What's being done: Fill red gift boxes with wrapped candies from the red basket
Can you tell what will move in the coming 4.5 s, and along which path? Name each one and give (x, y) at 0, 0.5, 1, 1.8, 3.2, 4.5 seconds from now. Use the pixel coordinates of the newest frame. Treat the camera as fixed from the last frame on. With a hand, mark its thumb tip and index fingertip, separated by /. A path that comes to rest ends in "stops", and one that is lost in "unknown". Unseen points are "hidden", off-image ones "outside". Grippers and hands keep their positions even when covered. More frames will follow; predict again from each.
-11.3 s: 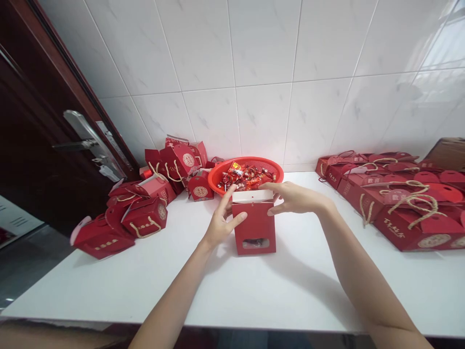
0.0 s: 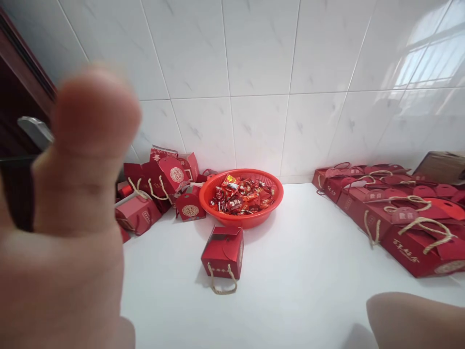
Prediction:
small red gift box with rope handles: (223, 253) (223, 253) (220, 253) (242, 262) (261, 267) (262, 265)

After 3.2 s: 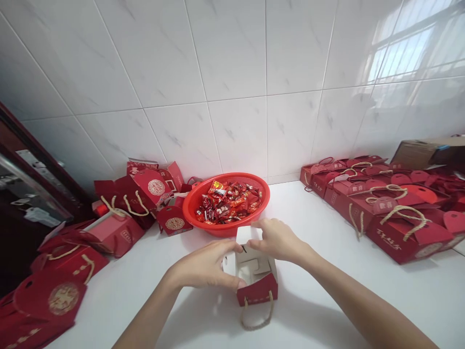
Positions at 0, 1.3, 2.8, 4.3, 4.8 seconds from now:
small red gift box with rope handles: (256, 273) (255, 272) (257, 270) (250, 263) (250, 258)
left hand: (243, 286)/(244, 254) (248, 248)/(247, 258) (253, 287)/(261, 269) (219, 283)/(241, 243) (232, 214)/(235, 200)
right hand: (250, 242)/(250, 235) (250, 255)/(260, 245) (253, 245)/(270, 247) (253, 236)/(251, 224) (243, 185)/(240, 186)

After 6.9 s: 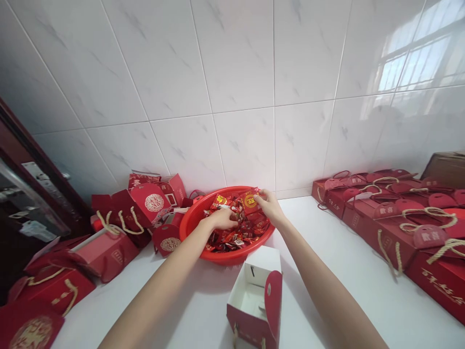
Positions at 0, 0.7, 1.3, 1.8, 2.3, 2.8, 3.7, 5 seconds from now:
left hand: (233, 225)/(235, 225) (251, 238)/(239, 237) (244, 250)/(243, 246) (241, 228)/(242, 222) (235, 217)/(235, 211) (249, 247)/(255, 233) (243, 248)/(243, 245) (239, 210)/(235, 202)

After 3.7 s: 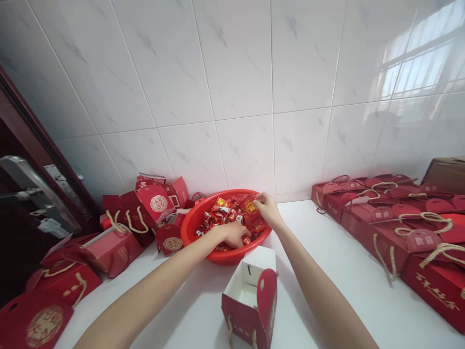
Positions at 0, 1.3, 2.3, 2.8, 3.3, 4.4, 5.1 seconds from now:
red candy with white emblem: hidden (229, 207) (235, 219) (235, 215) (237, 216) (235, 237) (235, 237)
left hand: (241, 249)/(241, 246) (238, 212)/(235, 204) (241, 214)/(239, 220) (235, 216)/(237, 204) (239, 216)/(240, 207) (243, 229)/(240, 221) (236, 236)/(237, 229)

